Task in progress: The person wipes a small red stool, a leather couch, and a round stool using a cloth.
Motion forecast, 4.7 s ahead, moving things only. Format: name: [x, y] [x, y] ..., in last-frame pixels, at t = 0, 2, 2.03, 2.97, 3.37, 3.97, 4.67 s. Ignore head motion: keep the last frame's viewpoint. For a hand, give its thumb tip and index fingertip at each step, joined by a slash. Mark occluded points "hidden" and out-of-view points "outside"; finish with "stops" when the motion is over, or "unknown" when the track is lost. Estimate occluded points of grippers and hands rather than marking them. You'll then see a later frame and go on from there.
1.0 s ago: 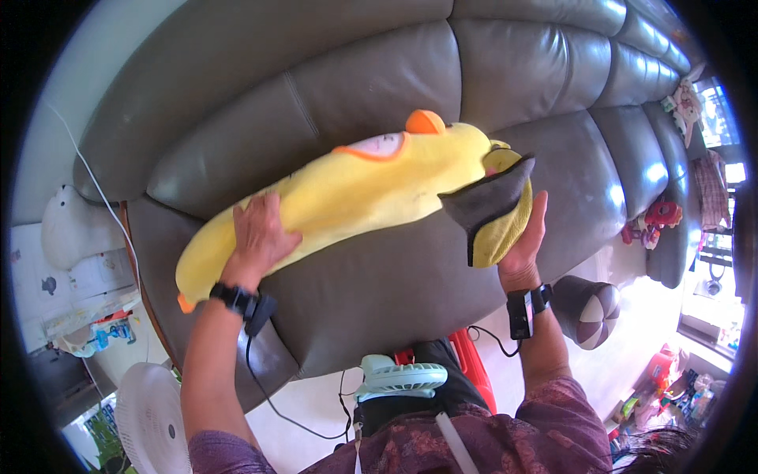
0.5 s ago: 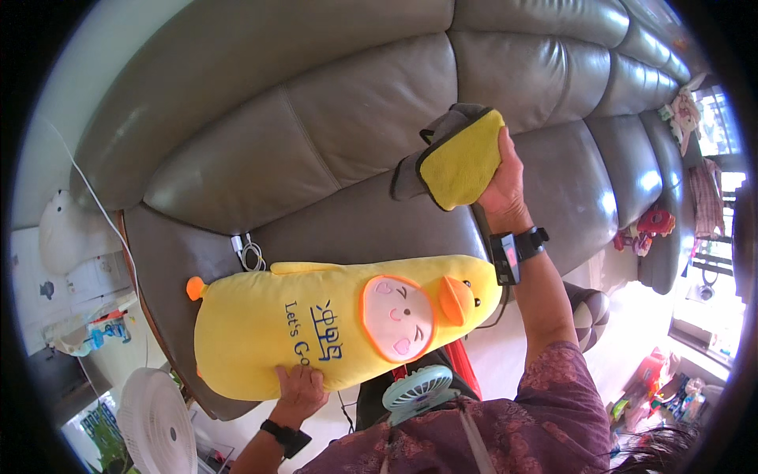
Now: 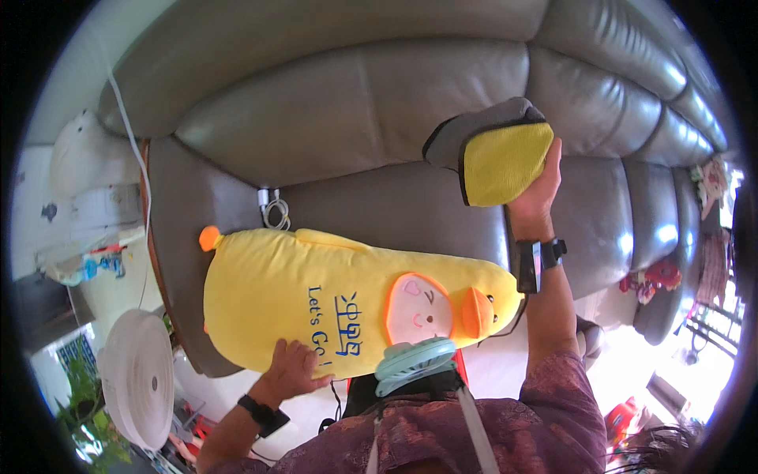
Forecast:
yellow and gray cleaning cloth: [495, 152] [466, 74] [452, 74] [384, 84] [365, 79] [225, 122] [220, 127]
left hand: [327, 370]/[311, 351] [187, 260]/[173, 239] [187, 260]/[174, 240] [194, 256]/[177, 239] [198, 257]/[180, 239] [202, 256]/[184, 239] [204, 255]/[185, 237]
right hand: [555, 144]/[523, 126] [414, 49]/[440, 53] [399, 51]/[425, 57] [383, 95]/[382, 78] [379, 49]/[372, 50] [221, 110]/[223, 109] [222, 146]/[205, 136]

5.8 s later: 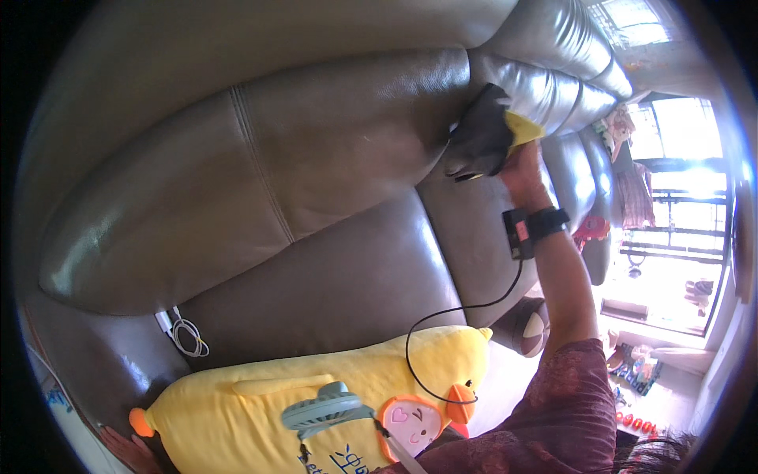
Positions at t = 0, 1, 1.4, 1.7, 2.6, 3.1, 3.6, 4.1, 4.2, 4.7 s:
yellow and gray cleaning cloth: [489, 134] [223, 213] [252, 180] [459, 112] [92, 284] [282, 202] [161, 301] [393, 199] [439, 182] [306, 244]
right hand: [522, 120]/[500, 113] [199, 270]/[194, 242] [279, 201]/[255, 178] [427, 138]/[440, 117] [131, 288]/[112, 286] [278, 244]/[270, 212] [175, 307]/[161, 301] [399, 208]/[400, 180] [428, 173]/[428, 162] [268, 249]/[267, 247]

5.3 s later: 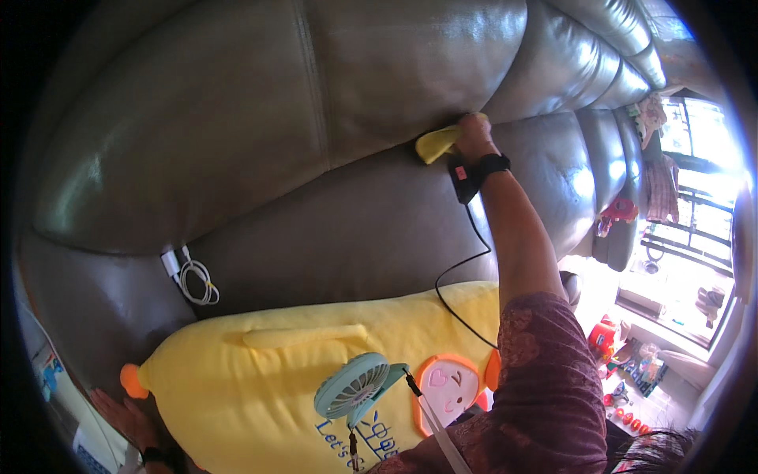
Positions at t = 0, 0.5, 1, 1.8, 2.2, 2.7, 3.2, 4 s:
yellow and gray cleaning cloth: [448, 140] [456, 91] [296, 140] [274, 216] [320, 154] [461, 105] [280, 141] [356, 189]
right hand: [463, 138]/[468, 130] [362, 143]/[362, 124] [369, 112]/[370, 93] [284, 271]/[259, 261] [270, 158]/[260, 120] [480, 57]/[507, 58] [219, 185]/[223, 139] [356, 190]/[347, 174]

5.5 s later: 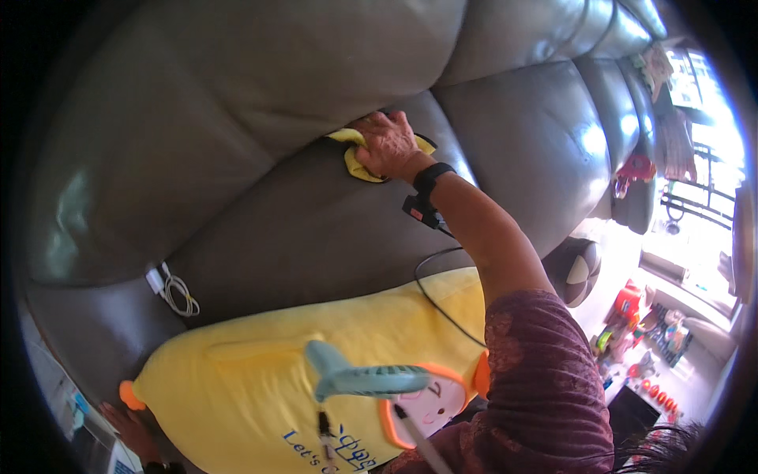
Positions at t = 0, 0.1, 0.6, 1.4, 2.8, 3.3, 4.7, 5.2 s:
yellow and gray cleaning cloth: [370, 152] [379, 146] [375, 166] [515, 110] [259, 239] [398, 217] outside outside
left hand: [125, 418]/[107, 411] [119, 419]/[102, 412] [231, 45]/outside [252, 68]/outside outside outside outside outside/[418, 473]
right hand: [365, 149]/[358, 129] [379, 136]/[377, 118] [351, 191]/[350, 176] [463, 89]/[469, 86] [277, 278]/[244, 269] [430, 240]/[409, 240] outside outside

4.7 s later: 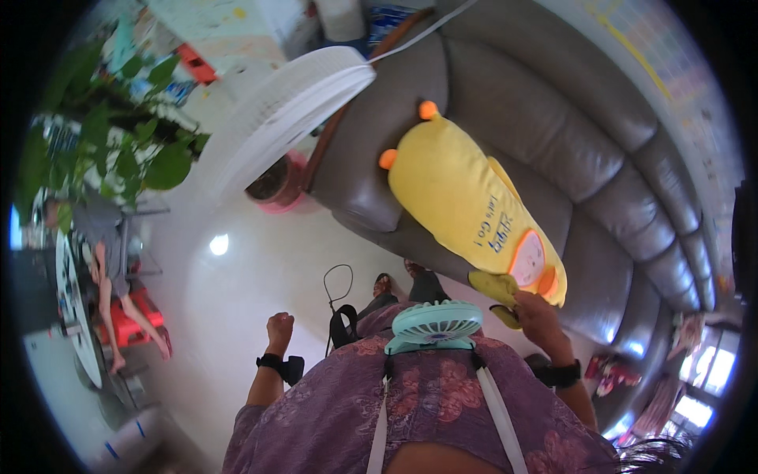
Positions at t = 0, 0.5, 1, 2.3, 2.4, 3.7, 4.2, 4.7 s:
yellow and gray cleaning cloth: [500, 295] [368, 215] [207, 303] outside outside outside [552, 453] [543, 434]
left hand: [289, 316]/[289, 320] [350, 392]/[352, 392] [300, 399]/[306, 398] [349, 390]/[354, 382] [350, 390]/[354, 381] [461, 433]/[463, 425] [524, 439]/[526, 432] [545, 437]/[545, 429]
right hand: [525, 307]/[519, 294] [383, 217]/[376, 215] [198, 289]/[205, 290] outside outside outside [559, 457]/[558, 446] [541, 440]/[539, 433]

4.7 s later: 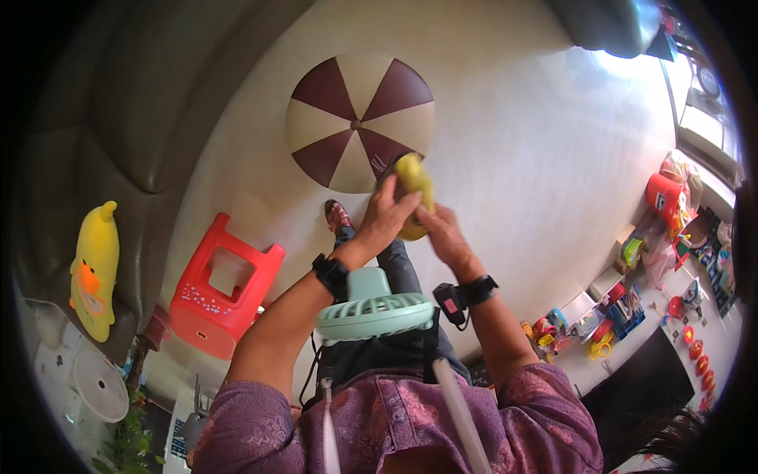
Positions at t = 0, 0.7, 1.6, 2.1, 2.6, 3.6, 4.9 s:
yellow and gray cleaning cloth: [410, 192] [357, 148] [354, 156] [333, 144] [382, 119] [342, 151] [382, 114]
left hand: [413, 197]/[404, 172] [333, 204]/[327, 197] [345, 301]/[332, 285] [323, 188]/[284, 154] [314, 193]/[284, 150] stops
right hand: [419, 209]/[406, 195] [332, 181]/[318, 160] [365, 185]/[357, 155] [321, 172]/[319, 137] [377, 115]/[403, 96] [335, 190]/[335, 157] [374, 131]/[387, 114]

